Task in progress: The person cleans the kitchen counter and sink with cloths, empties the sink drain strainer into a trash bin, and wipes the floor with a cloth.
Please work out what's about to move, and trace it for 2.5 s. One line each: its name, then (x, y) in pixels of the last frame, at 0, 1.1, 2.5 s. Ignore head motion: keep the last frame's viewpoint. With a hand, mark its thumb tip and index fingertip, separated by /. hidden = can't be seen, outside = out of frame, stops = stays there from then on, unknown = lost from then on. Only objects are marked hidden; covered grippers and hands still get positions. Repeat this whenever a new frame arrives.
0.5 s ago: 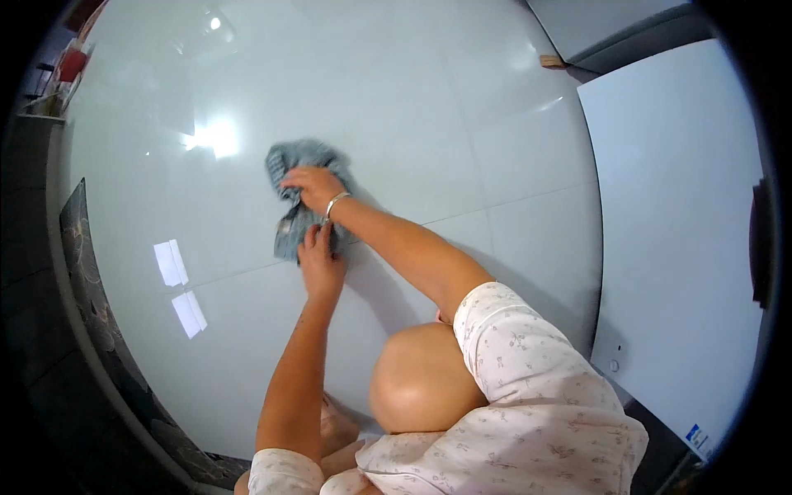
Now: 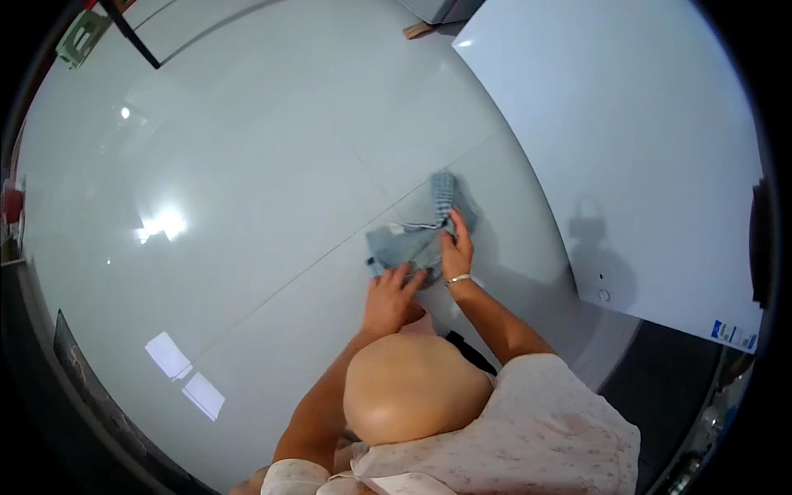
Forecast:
blue-gray denim cloth with checkered patch: (423, 239) (484, 218) (415, 220)
left hand: (399, 295)/(417, 271) (430, 300)/(437, 284) (422, 299)/(420, 247)
right hand: (443, 233)/(449, 210) (499, 203)/(514, 190) (428, 233)/(431, 212)

